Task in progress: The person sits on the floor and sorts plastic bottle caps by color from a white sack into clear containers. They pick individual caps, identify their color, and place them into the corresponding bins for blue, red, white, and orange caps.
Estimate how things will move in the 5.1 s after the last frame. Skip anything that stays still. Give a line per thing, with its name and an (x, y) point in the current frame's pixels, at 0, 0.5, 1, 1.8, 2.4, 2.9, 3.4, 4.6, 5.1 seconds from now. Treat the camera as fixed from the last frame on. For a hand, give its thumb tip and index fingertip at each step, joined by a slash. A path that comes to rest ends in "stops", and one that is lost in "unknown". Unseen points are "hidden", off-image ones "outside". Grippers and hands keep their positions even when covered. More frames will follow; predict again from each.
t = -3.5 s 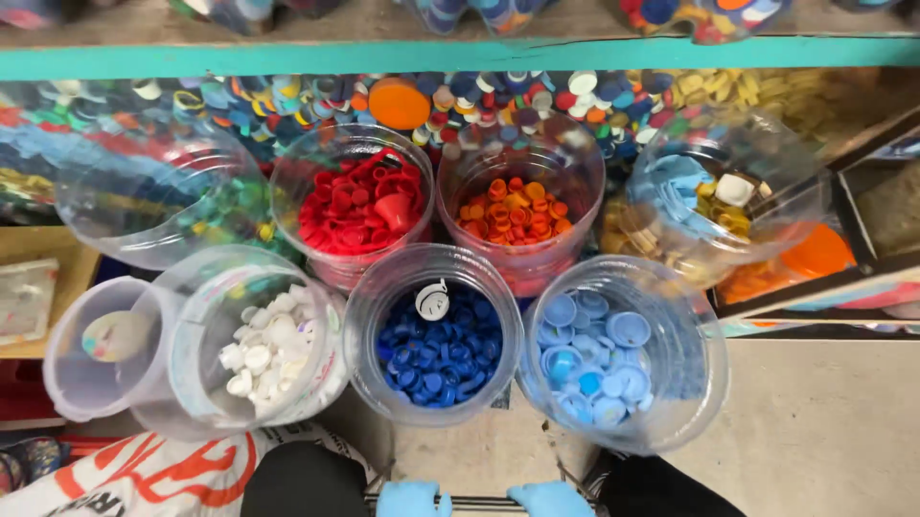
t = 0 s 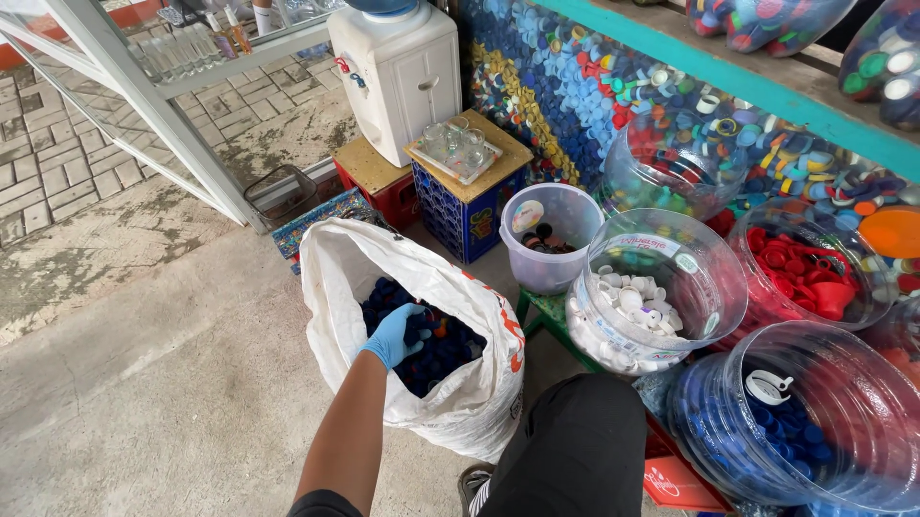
handful of dark blue caps: (417, 327) (417, 329) (442, 331) outside outside outside outside outside outside
left hand: (423, 308)/(423, 314) (421, 301)/(420, 307) (456, 324)/(458, 331) outside outside outside/(841, 505) outside outside outside

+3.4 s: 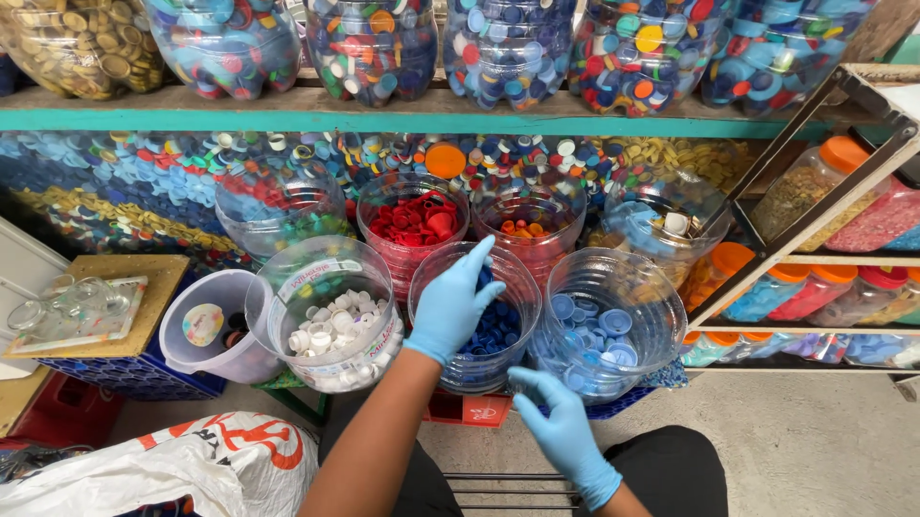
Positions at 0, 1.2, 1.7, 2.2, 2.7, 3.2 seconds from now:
left hand: (500, 288)/(491, 238) (517, 297)/(503, 238) (499, 302)/(495, 237) (472, 302)/(488, 242) (479, 303)/(488, 241) (470, 301)/(479, 243)
right hand: (518, 396)/(509, 371) (519, 334)/(515, 314) (487, 281)/(494, 270) (504, 265)/(504, 241) (488, 290)/(486, 280) (492, 279)/(489, 263)

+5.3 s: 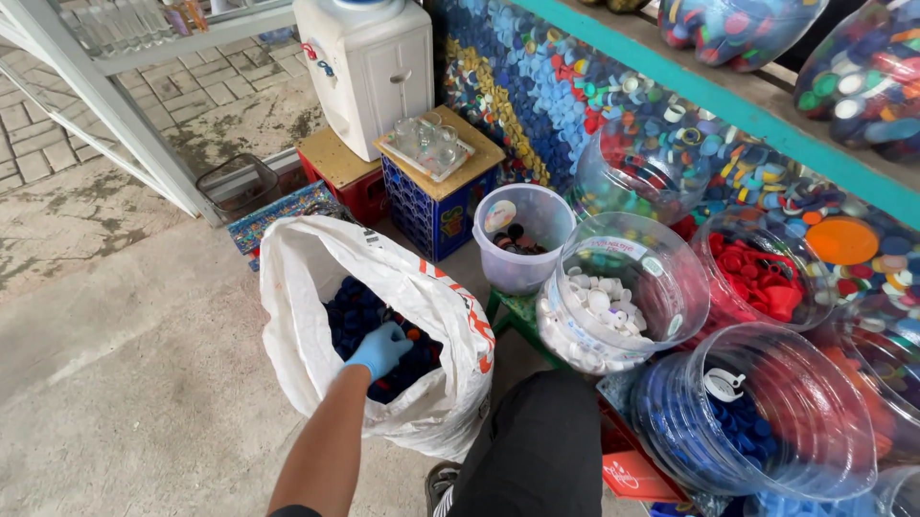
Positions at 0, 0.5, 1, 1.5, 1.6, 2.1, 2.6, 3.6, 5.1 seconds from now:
handful of dark blue caps: hidden (378, 334) (375, 316) (706, 416) (768, 482) outside outside outside outside
left hand: (409, 343)/(403, 345) (380, 297)/(379, 320) (376, 275)/(378, 305) (735, 395)/(727, 410) (812, 458)/(802, 482) outside (728, 501)/outside outside outside

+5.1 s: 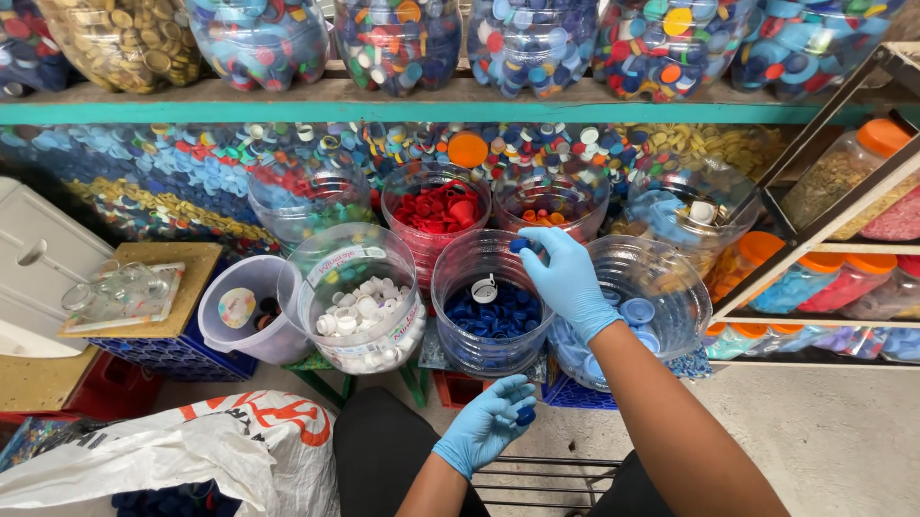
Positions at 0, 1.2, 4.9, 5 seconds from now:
orange bottle cap: hidden hidden (205, 300) (231, 289)
left hand: (516, 418)/(524, 380) (527, 266)/(501, 248) (207, 315)/(210, 306) (231, 296)/(237, 292)
right hand: (523, 249)/(518, 232) (558, 280)/(554, 256) (499, 469)/(501, 455) (505, 468)/(503, 454)

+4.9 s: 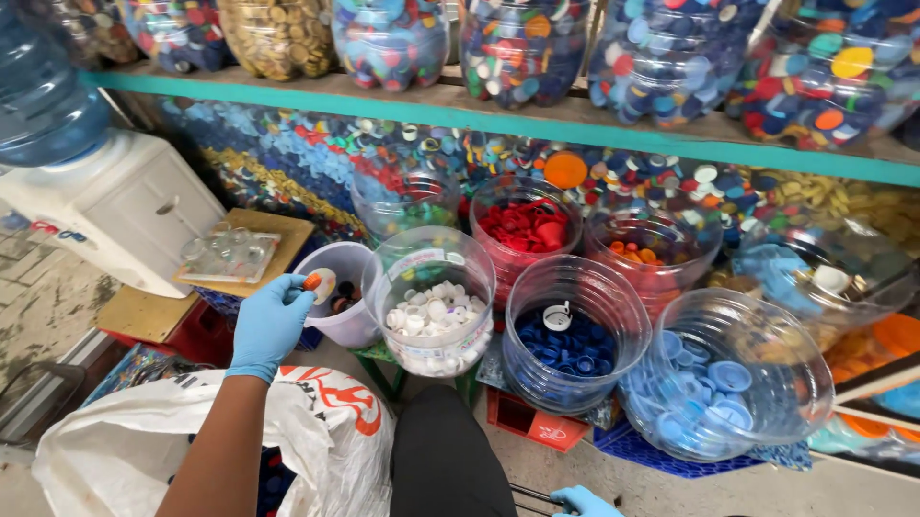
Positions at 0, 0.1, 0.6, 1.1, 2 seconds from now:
orange bottle cap: (312, 281) (336, 275) (480, 240) (606, 341) (764, 165)
left hand: (311, 296)/(314, 287) (335, 282)/(340, 279) (477, 243)/(472, 248) (598, 347)/(605, 346) (630, 489)/(638, 464)
right hand: (551, 510)/(552, 495) (557, 512)/(555, 496) (563, 507)/(558, 499) (609, 357)/(603, 332) (759, 163)/(759, 150)

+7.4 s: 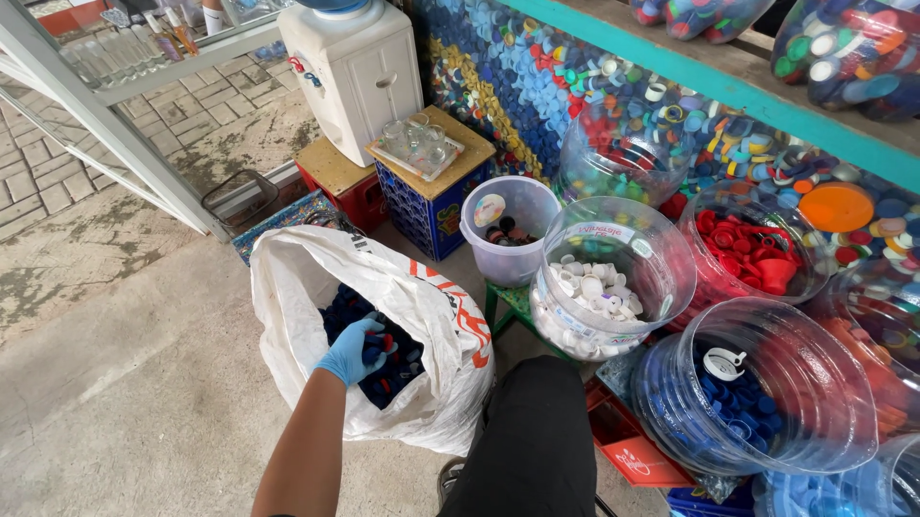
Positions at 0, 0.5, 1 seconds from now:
handful of blue and red caps: (377, 345) (373, 337) (412, 354)
left hand: (384, 320)/(381, 316) (374, 308)/(380, 313) (415, 338)/(412, 332)

